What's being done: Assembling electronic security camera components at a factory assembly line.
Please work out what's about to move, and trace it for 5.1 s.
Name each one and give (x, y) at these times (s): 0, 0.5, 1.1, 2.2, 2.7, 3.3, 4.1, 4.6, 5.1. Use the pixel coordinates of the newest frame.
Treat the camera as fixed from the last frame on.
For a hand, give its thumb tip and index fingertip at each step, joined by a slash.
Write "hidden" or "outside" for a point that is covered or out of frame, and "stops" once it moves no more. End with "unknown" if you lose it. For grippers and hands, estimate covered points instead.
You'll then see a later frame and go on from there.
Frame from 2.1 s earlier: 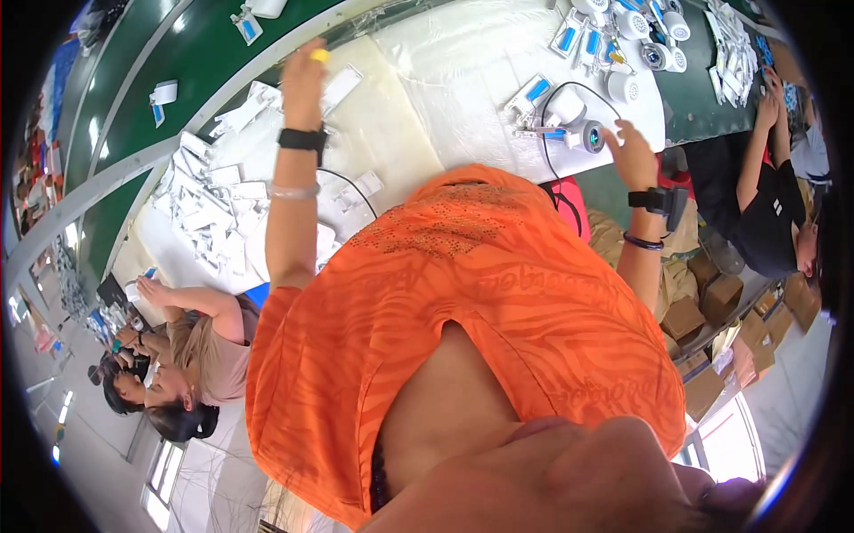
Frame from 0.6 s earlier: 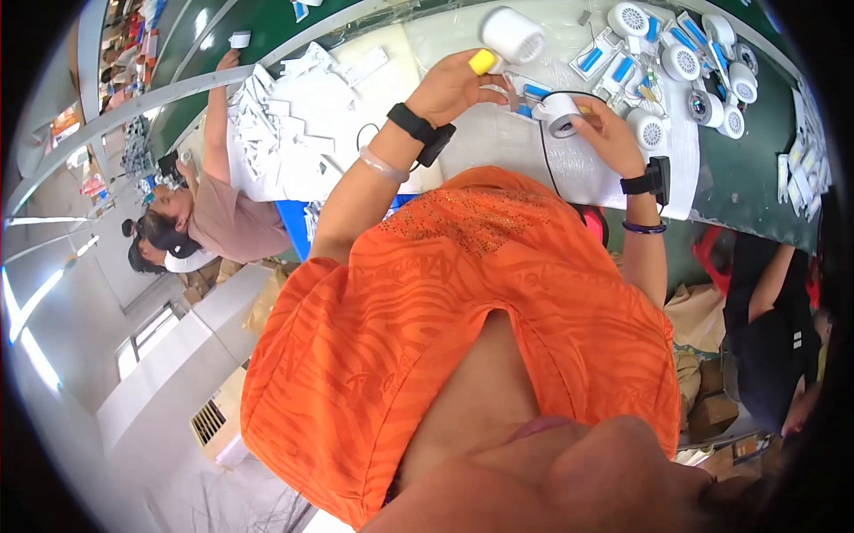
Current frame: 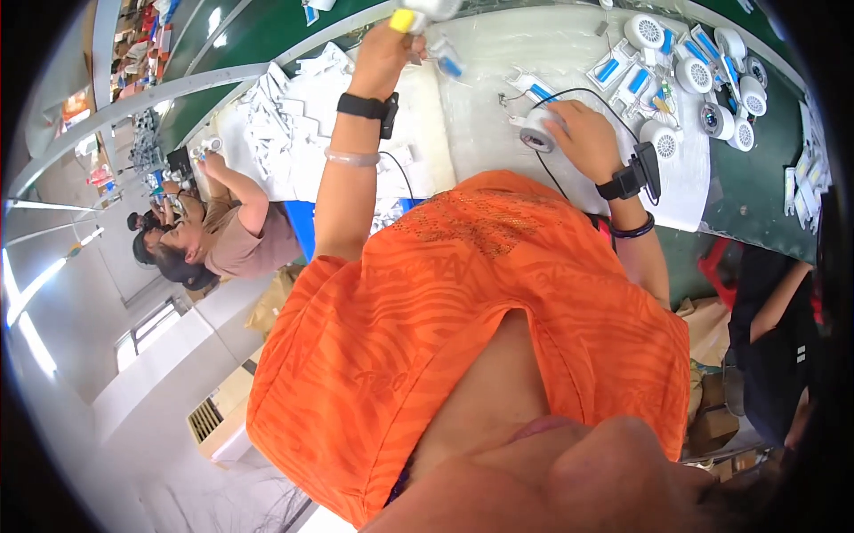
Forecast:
white round-head device with wired battery housing: (435, 21) (485, 44) (465, 68) (402, 34) (400, 40) (398, 46) (398, 47) (393, 51) (386, 59)
white round-head device with wired battery housing: (536, 124) (558, 132) stops
left hand: (397, 16)/(421, 21) (460, 67)/(437, 42) (458, 86)/(445, 76) (394, 51)/(409, 25) (390, 63)/(404, 24) (399, 66)/(402, 31) (405, 62)/(407, 37) (406, 65)/(413, 42) (400, 73)/(409, 54)
right hand: (550, 124)/(554, 104) (486, 65)/(461, 35) (469, 65)/(478, 61) (421, 40)/(416, 29) (420, 53)/(415, 40) (427, 60)/(413, 47) (434, 57)/(414, 46) (433, 59)/(400, 54) (429, 68)/(406, 61)

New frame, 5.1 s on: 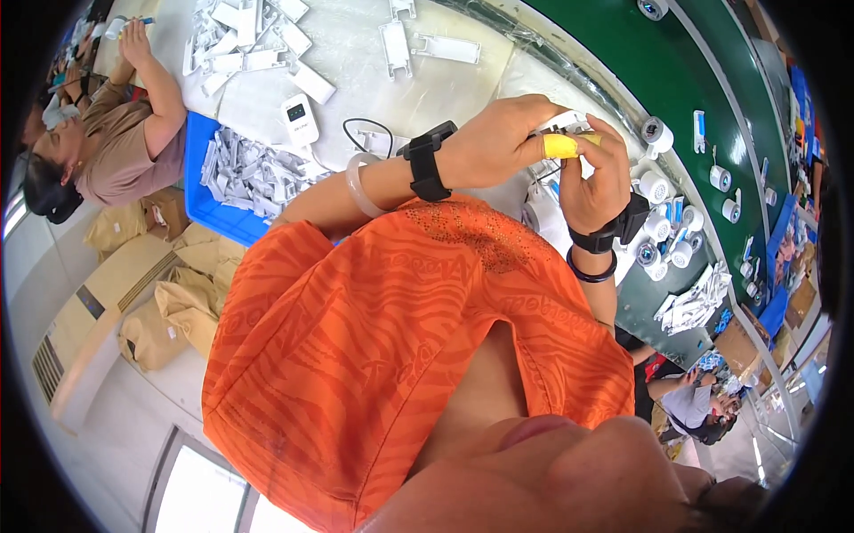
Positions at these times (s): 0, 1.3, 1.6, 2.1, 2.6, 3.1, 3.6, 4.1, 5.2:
white round-head device with wired battery housing: (568, 124) (545, 63) (531, 36) (519, 14) outside outside outside outside hidden
white round-head device with wired battery housing: (653, 8) (653, 8) (653, 8) (653, 8) (653, 8) outside outside (499, 30) (530, 38)
left hand: (566, 147)/(568, 123) (488, 50)/(496, 58) (469, 30)/(479, 37) (464, 9)/(482, 13) outside outside outside (508, 64)/(524, 48) (509, 70)/(544, 54)
right hand: (564, 145)/(572, 137) (539, 72)/(568, 48) (525, 46)/(550, 25) (517, 28)/(541, 9) outside outside outside (554, 99)/(527, 98) (549, 93)/(555, 81)

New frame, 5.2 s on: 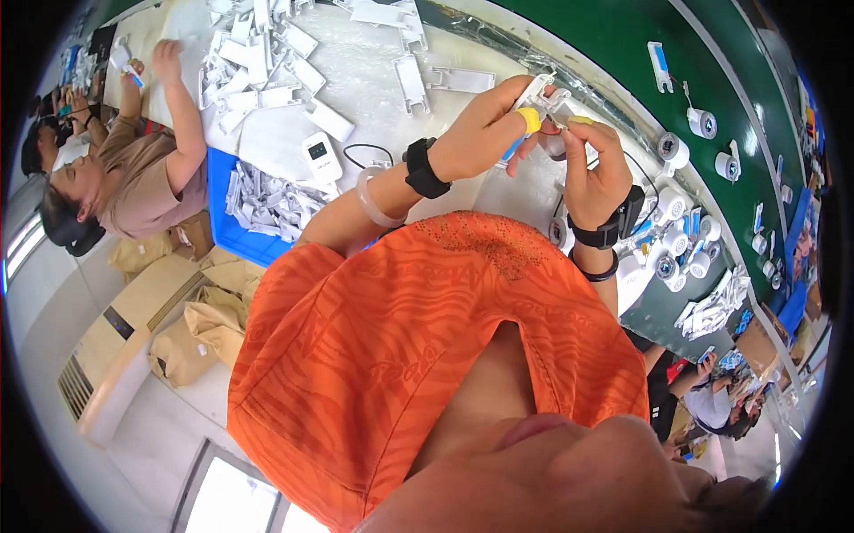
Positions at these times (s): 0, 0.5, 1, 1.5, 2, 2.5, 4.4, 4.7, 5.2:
white round-head device with wired battery housing: (547, 113) (553, 114) (555, 113) (558, 119) (542, 104) (514, 41) outside stops
white round-head device with wired battery housing: (691, 108) (691, 108) (691, 108) (691, 108) (691, 108) (691, 108) outside (586, 3) (555, 106)
left hand: (526, 117)/(559, 95) (537, 130)/(562, 109) (549, 141)/(566, 115) (548, 141)/(561, 117) (534, 112)/(540, 100) (495, 46)/(488, 35) outside (512, 34)/(519, 18) (558, 111)/(560, 46)
right hand: (565, 135)/(571, 123) (561, 136)/(568, 125) (559, 136)/(569, 125) (563, 142)/(568, 133) (545, 128)/(551, 118) (530, 56)/(538, 34) (613, 16)/(616, 6) (606, 35)/(609, 33) (578, 122)/(562, 118)

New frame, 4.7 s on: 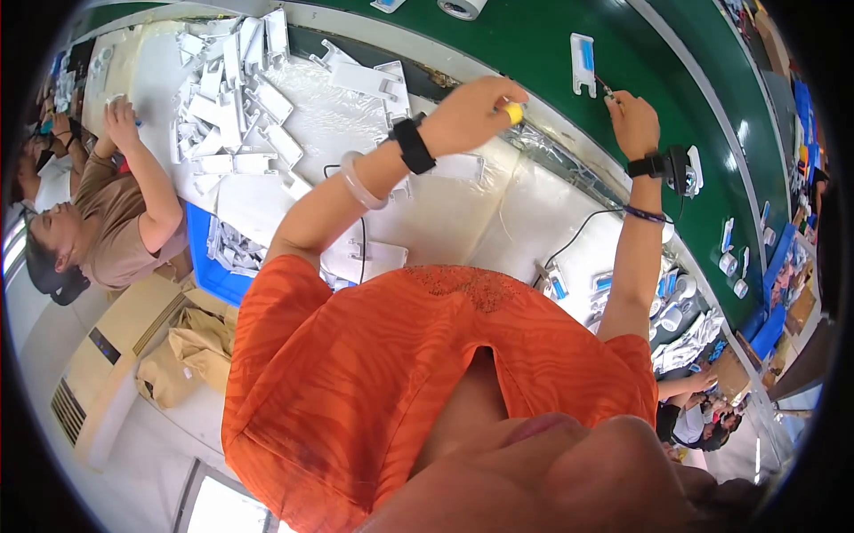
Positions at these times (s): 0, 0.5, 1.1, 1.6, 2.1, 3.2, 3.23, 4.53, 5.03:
white round-head device with wired battery housing: (600, 80) (547, 299) (544, 357) (570, 358) (569, 368) (569, 355) (569, 354) (611, 306) (615, 271)
left hand: (512, 119)/(521, 97) (551, 242)/(568, 165) (546, 255)/(562, 239) (543, 290)/(578, 259) (548, 301)/(583, 268) (554, 287)/(566, 271) (554, 288)/(566, 273) (527, 233)/(525, 224) (530, 211)/(528, 200)
right hand: (611, 104)/(614, 100) (569, 250)/(553, 239) (571, 276)/(583, 269) (570, 289)/(581, 287) (567, 289)/(577, 292) (557, 289)/(572, 287) (556, 289)/(573, 285) (577, 240)/(623, 211) (576, 220)/(621, 189)

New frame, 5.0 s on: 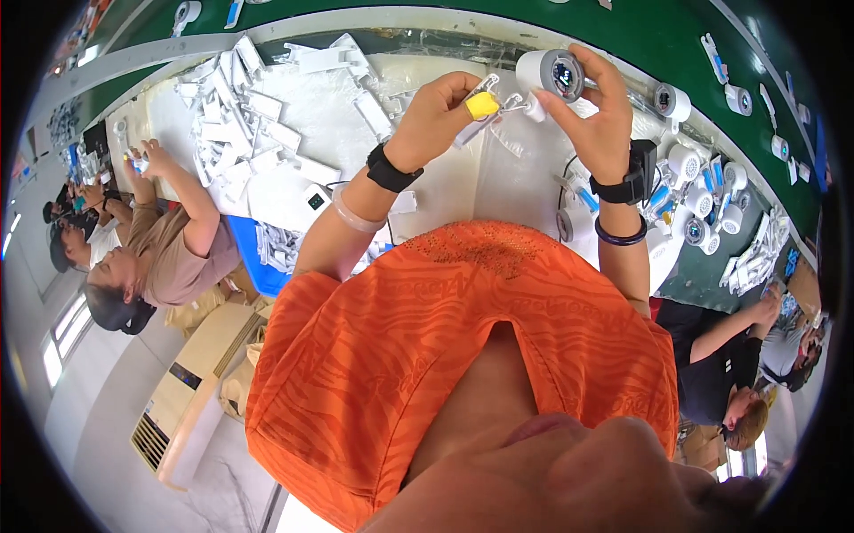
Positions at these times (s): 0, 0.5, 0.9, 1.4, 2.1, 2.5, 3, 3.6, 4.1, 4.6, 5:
white round-head device with wired battery housing: (534, 85) outside outside outside outside hidden hidden hidden hidden hidden hidden
white round-head device with wired battery housing: (601, 80) (601, 80) outside outside (444, 8) (448, 106) (434, 376) (482, 478) (503, 466) (503, 427) (531, 367)
left hand: (489, 103)/(489, 97) (445, 1)/outside outside (499, 74)/(506, 54) (483, 55)/(474, 47) (457, 63)/(466, 36) (501, 174)/(534, 128) (533, 275)/(579, 237) (571, 290)/(594, 247) (561, 266)/(578, 232) (562, 250)/(579, 213)
right hand: (542, 97)/(573, 49) (512, 16)/outside outside (569, 19)/(578, 14) (496, 66)/(494, 57) (497, 126)/(491, 135) (547, 173)/(552, 165) (572, 255)/(580, 269) (580, 265)/(589, 272) (570, 253)/(578, 260) (565, 239)/(574, 245)

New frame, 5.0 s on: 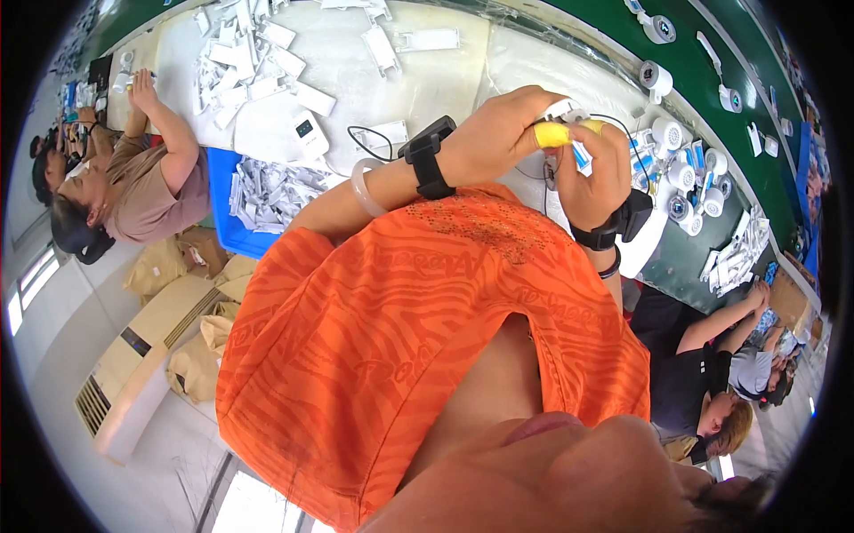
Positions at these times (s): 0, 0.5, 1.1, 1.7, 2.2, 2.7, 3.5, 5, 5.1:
white round-head device with wired battery housing: (560, 115) (558, 121) (539, 110) (528, 83) (528, 67) (521, 32) outside stops
white round-head device with wired battery housing: (655, 24) (655, 24) (655, 24) (655, 24) (655, 24) (655, 24) outside (556, 87) (559, 87)
left hand: (559, 130)/(573, 101) (556, 134)/(572, 107) (537, 118)/(544, 104) (504, 58)/(503, 55) (502, 38)/(505, 34) outside/(498, 2) outside (543, 84)/(545, 58) (536, 64)/(538, 44)
right hand: (560, 136)/(571, 125) (562, 141)/(570, 132) (549, 131)/(556, 116) (538, 107)/(564, 62) (541, 77)/(561, 37) (534, 37)/(555, 7) outside (585, 100)/(584, 91) (587, 103)/(583, 94)

